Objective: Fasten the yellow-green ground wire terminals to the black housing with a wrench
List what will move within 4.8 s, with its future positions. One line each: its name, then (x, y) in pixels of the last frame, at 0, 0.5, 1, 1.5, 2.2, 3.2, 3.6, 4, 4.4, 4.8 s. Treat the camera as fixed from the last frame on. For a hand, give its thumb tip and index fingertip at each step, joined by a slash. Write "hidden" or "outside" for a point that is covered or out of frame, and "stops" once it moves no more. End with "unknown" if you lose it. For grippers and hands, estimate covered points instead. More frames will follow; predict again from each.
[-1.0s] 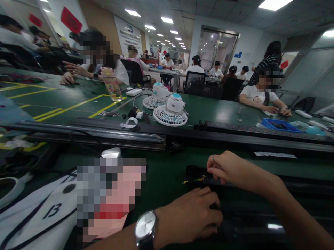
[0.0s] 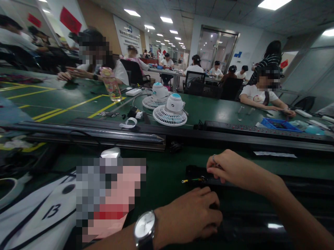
right hand: (209, 170)/(210, 177) (211, 172)/(212, 178) (213, 171)/(211, 175) (212, 169)/(213, 175) (214, 169)/(213, 174) (214, 168)/(213, 174) (215, 167)/(213, 173) (215, 167)/(214, 173) (216, 168)/(212, 173) (217, 167)/(211, 170)

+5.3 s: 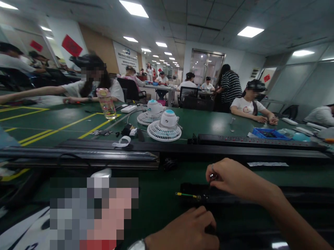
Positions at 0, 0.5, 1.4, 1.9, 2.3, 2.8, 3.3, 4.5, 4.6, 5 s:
small metal wrench: (212, 179) (205, 180) (214, 181) (211, 180) (210, 184) (210, 186) (210, 186) (209, 182) stops
left hand: outside outside/(215, 247) outside stops
right hand: (214, 182)/(210, 183) (207, 185)/(207, 190) (212, 185)/(213, 189) (207, 185)/(208, 190) (207, 188)/(207, 193) (211, 188)/(210, 194) (209, 191)/(208, 195) (211, 188)/(207, 192) (210, 185)/(207, 189) (210, 188)/(207, 191)

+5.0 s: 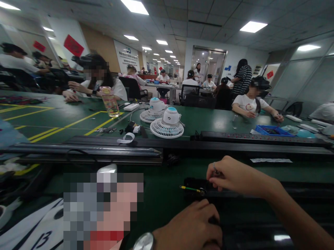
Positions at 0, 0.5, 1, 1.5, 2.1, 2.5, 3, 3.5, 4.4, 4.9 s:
right hand: (213, 182)/(210, 185) (212, 182)/(209, 185) (213, 182)/(210, 185) (212, 181)/(209, 185) (213, 182)/(210, 185) (211, 179)/(213, 184) (206, 181)/(210, 186) (204, 180)/(210, 185) (213, 179)/(212, 183) (217, 185)/(216, 184)

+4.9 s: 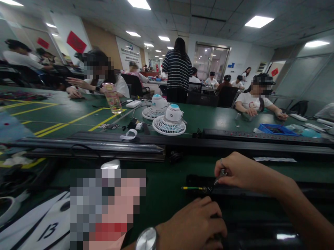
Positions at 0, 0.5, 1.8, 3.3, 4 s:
small metal wrench: (219, 177) (212, 184) (221, 174) (220, 177) (218, 176)
left hand: outside/(225, 242) outside/(223, 244) outside/(222, 238) (222, 246)/(222, 241) (221, 246)/(222, 242)
right hand: (220, 182)/(218, 181) (213, 192)/(210, 191) (217, 170)/(217, 176) (214, 174)/(215, 182) (211, 178)/(211, 183)

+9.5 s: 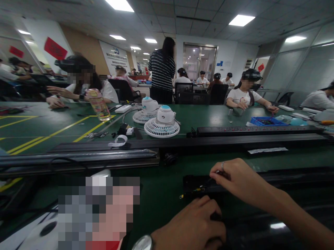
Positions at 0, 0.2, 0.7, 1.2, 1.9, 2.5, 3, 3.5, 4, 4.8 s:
small metal wrench: (215, 177) (215, 177) (215, 177) (215, 177) (215, 176) (218, 173) (217, 179) (214, 183) (212, 179) (212, 186)
left hand: (222, 246)/(223, 247) (223, 248)/(223, 247) (222, 247)/(223, 246) (223, 247)/(223, 247) (223, 248)/(223, 245) outside/(227, 247) outside/(225, 244) outside/(226, 238) (223, 246)/(223, 244) (225, 234)/(221, 236)
right hand: (213, 174)/(211, 179) (212, 174)/(210, 179) (214, 175)/(211, 180) (216, 176)/(211, 177) (217, 176)/(212, 177) (220, 174)/(214, 170) (221, 176)/(215, 180) (213, 184)/(211, 189) (213, 173)/(212, 182) (208, 183)/(212, 189)

